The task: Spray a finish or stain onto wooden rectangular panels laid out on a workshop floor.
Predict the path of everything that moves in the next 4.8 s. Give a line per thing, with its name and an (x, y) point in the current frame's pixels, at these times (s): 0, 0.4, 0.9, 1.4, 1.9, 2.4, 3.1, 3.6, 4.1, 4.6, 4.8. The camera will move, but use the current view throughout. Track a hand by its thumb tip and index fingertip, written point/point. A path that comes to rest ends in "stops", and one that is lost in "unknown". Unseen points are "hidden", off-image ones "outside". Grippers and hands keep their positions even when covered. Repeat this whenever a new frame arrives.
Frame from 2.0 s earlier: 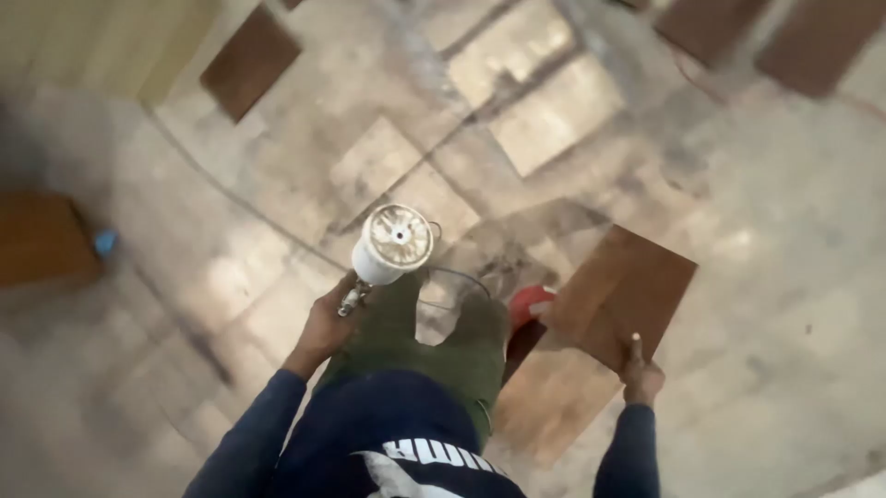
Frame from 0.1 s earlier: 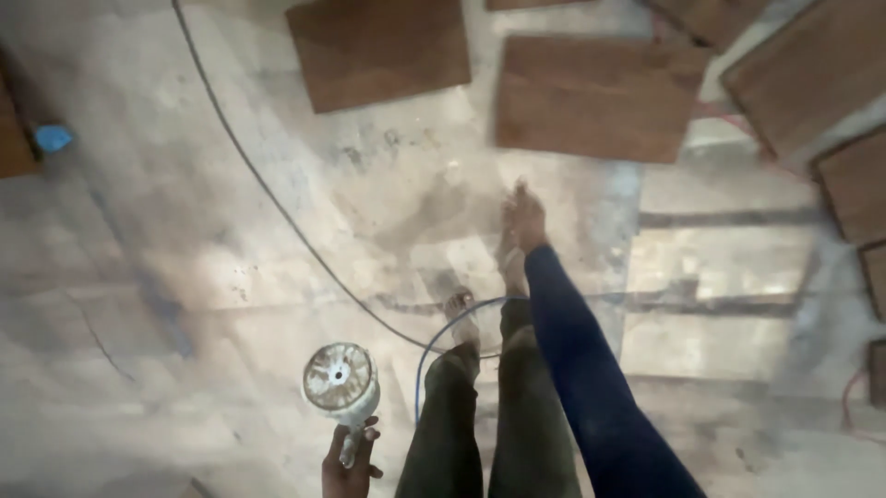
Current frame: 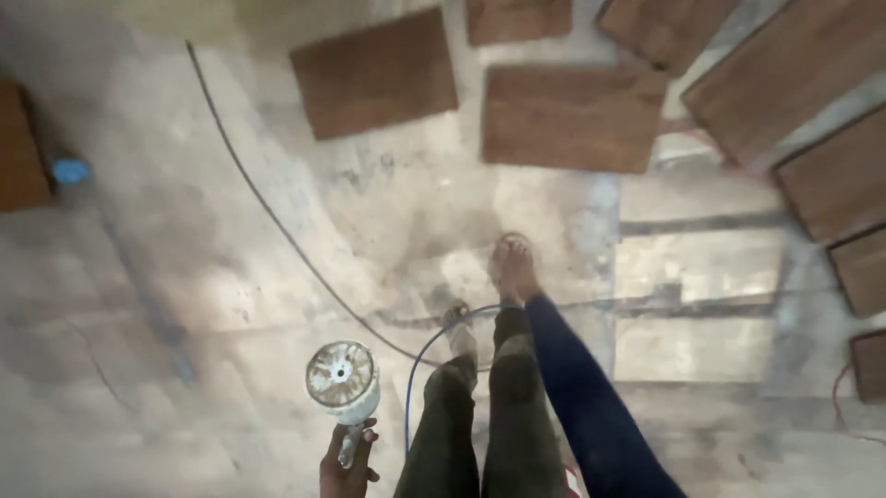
spray gun with white cup: (345, 393) (367, 440) outside outside outside outside outside outside outside outside outside
blue air hose: (432, 339) (450, 404) outside outside outside outside outside outside outside outside outside
left hand: (369, 424)/(362, 408) (370, 496)/(363, 472) outside outside outside outside outside outside outside outside outside
right hand: (501, 257)/(497, 242) (557, 430)/(552, 422) outside outside outside outside outside outside outside outside outside

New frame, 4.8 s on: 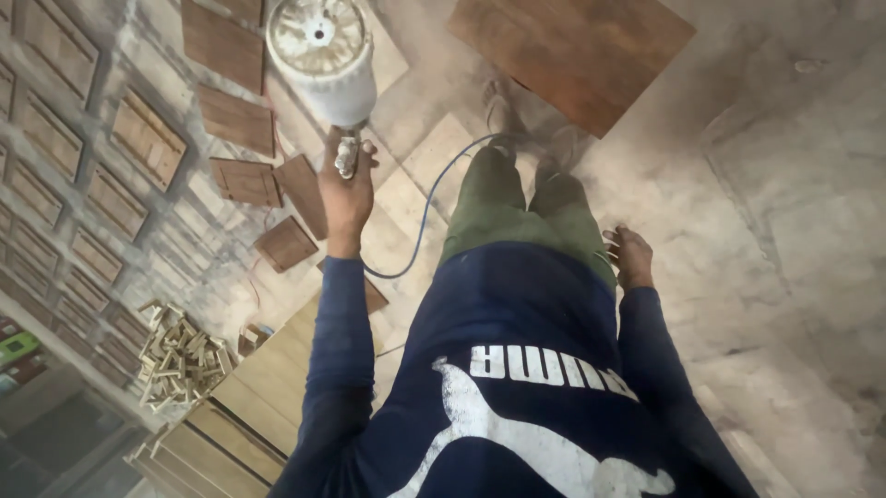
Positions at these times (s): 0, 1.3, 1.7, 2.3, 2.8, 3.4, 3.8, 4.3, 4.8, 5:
spray gun with white cup: (330, 72) (541, 113) (364, 14) (487, 104) (465, 142) (447, 144) (449, 151) (438, 181) (447, 191) (438, 196)
brown wooden panel: (574, 53) (574, 53) (574, 53) (574, 53) (574, 53) (574, 53) (574, 53) (618, 51) (593, 28) (595, 21)
blue air hose: (431, 196) hidden (457, 174) (435, 244) (415, 306) (434, 304) (443, 286) (479, 258) (459, 355) (459, 351)
left hand: (372, 150)/(352, 124) (519, 189)/(524, 170) (412, 105)/(387, 73) (480, 188)/(476, 164) (450, 211)/(447, 183) (439, 222)/(433, 194) (460, 221)/(457, 203) (460, 244)/(446, 219) (465, 244)/(454, 224) (462, 243)/(453, 226)
right hand: (621, 226)/(615, 226) (623, 232)/(617, 232) (625, 234)/(619, 233) (627, 227)/(620, 227) (628, 223)/(622, 224) (639, 213)/(633, 215) (645, 187)/(640, 186) (689, 99)/(686, 107) (689, 100)/(688, 110) (702, 78)/(696, 85)

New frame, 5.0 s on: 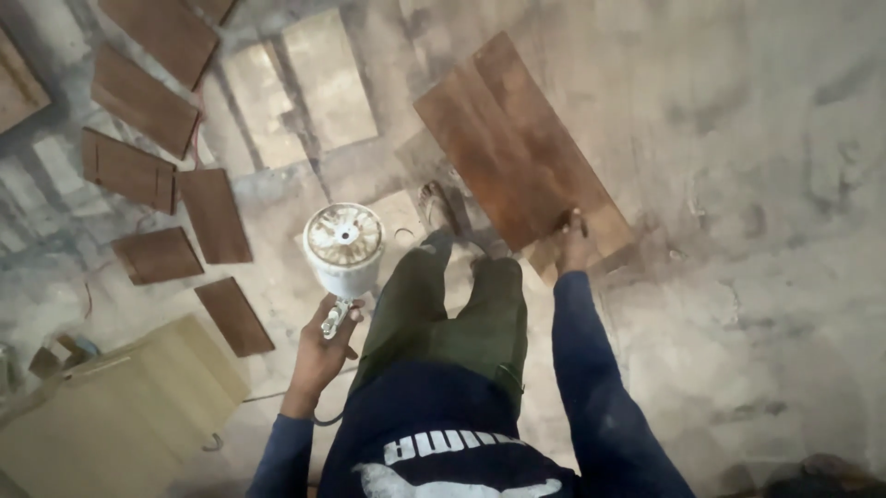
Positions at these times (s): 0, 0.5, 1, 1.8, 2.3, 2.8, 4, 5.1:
spray gun with white cup: (345, 259) (342, 249) (331, 247) (252, 343) (285, 386) (337, 393) (109, 353) (256, 69)
brown wooden panel: (512, 145) (522, 143) (515, 167) (299, 203) (178, 187) (152, 206) (140, 98) (140, 98)
blue air hose: (328, 422) (335, 408) hidden hidden hidden (356, 334) (175, 405) (257, 210)
left hand: (357, 311)/(352, 290) (359, 303)/(356, 286) (336, 304)/(323, 280) (271, 387)/(259, 374) (305, 400)/(306, 397) (352, 414)/(346, 408) (145, 407)/(147, 390) (250, 159)/(244, 123)
right hand: (574, 211)/(570, 214) (551, 239)/(542, 246) (553, 245)/(542, 254) (385, 200)/(406, 200) (282, 181)/(305, 178) (269, 193)/(285, 186) (320, 352)/(293, 329) (466, 313)/(466, 313)

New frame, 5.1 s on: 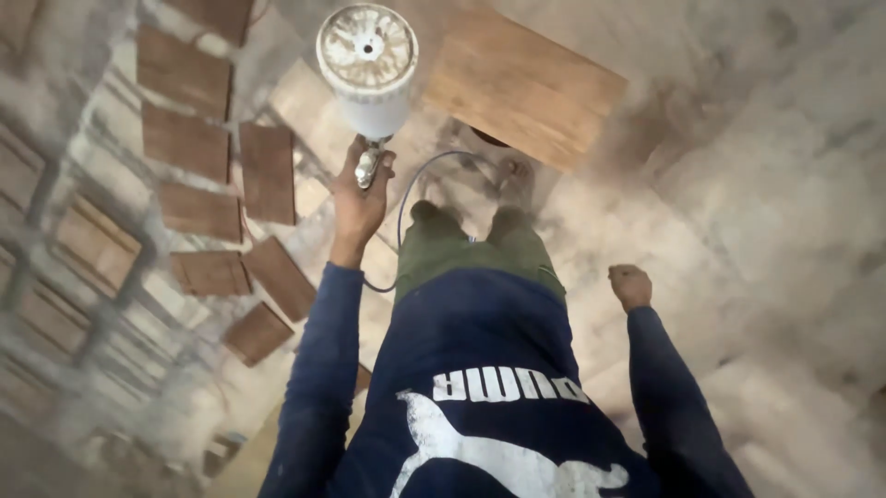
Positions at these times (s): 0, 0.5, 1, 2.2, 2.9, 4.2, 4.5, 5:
spray gun with white cup: (370, 80) (538, 83) (381, 43) (500, 160) (455, 164) (414, 136) (316, 121) (350, 184)
brown wooden panel: (526, 90) (526, 90) (526, 90) (526, 90) (526, 90) (526, 90) (526, 90) (517, 19)
blue air hose: (404, 205) (420, 168) (417, 200) (434, 170) (409, 192) (382, 302) (395, 207) (402, 200)
left hand: (387, 160)/(372, 134) (505, 165)/(504, 130) (403, 123)/(386, 90) (477, 213)/(475, 197) (439, 221)/(433, 196) (423, 205)/(417, 186) (350, 177)/(337, 163) (360, 224)/(351, 213)
right hand: (607, 268)/(606, 269) (543, 284)/(541, 278) (559, 289)/(558, 283) (550, 260)/(545, 258) (543, 264)/(540, 262) (550, 254)/(547, 251) (557, 245)/(554, 244) (582, 168)/(601, 172)

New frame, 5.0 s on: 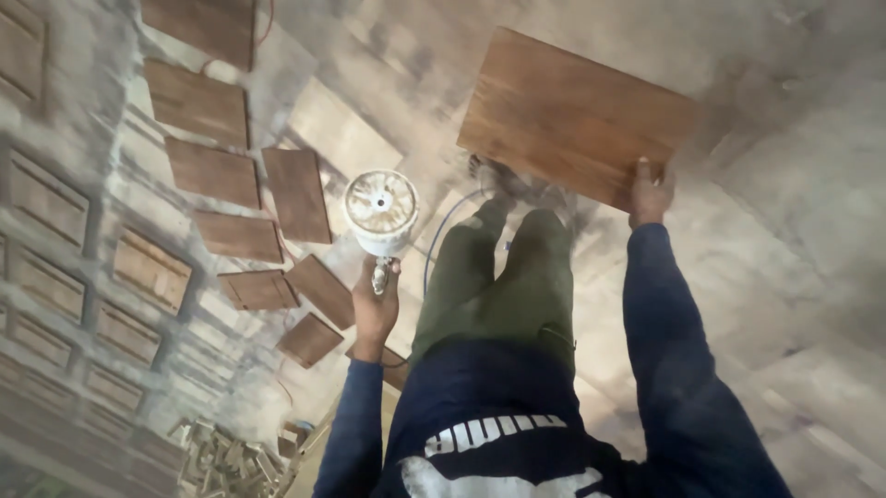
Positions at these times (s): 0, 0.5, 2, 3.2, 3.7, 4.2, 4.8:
spray gun with white cup: (381, 221) (386, 225) (433, 276) (404, 331) (405, 325) (346, 285) (238, 171)
brown wooden panel: (576, 122) (534, 87) (544, 137) (286, 139) (295, 114) (193, 78) (193, 78)
blue air hose: (438, 232) (430, 235) hidden (460, 434) (415, 276) (355, 242) (303, 275)
left hand: (395, 265)/(385, 251) (405, 266)/(399, 257) (452, 317)/(433, 303) (422, 357)/(411, 352) (425, 339)/(422, 337) (367, 299)/(366, 296) (269, 203)/(262, 197)
right hand: (640, 159)/(664, 159) (623, 151)/(653, 151) (558, 2)/outside (443, 28)/(438, 41) (428, 34)/(424, 43) (451, 106)/(448, 96) (534, 178)/(537, 177)

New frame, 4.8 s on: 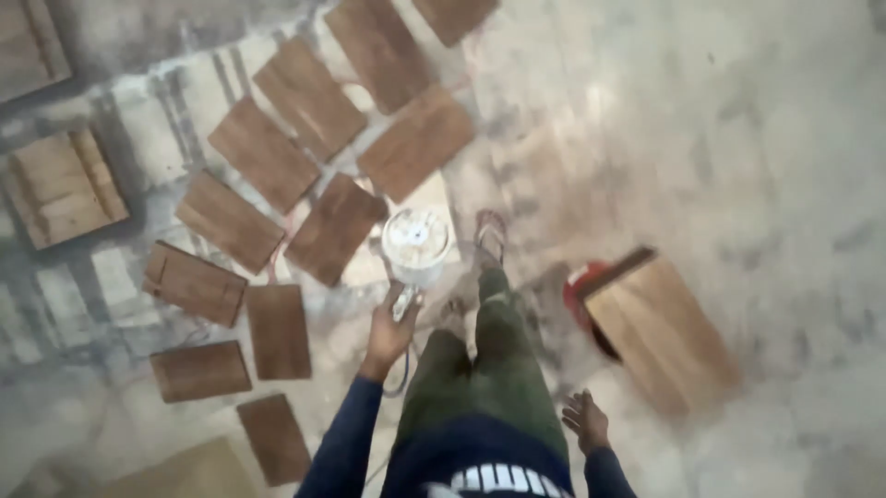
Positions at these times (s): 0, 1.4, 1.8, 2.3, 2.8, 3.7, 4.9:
spray gun with white cup: (414, 253) (597, 315) (540, 286) (532, 295) (551, 360) (548, 386) (462, 243)
blue air hose: (403, 376) (466, 403) (476, 361) (482, 369) (500, 349) (504, 346) (456, 362)
left hand: (421, 298)/(412, 284) (545, 360)/(555, 331) (500, 333)/(507, 308) (493, 342)/(498, 321) (503, 388)/(512, 370) (495, 408)/(505, 383) (445, 304)/(444, 278)
right hand: (579, 393)/(575, 388) (504, 456)/(513, 448) (536, 457)/(527, 451) (534, 451)/(526, 445) (538, 443)/(529, 437) (537, 440)/(529, 435) (532, 446)/(523, 442)

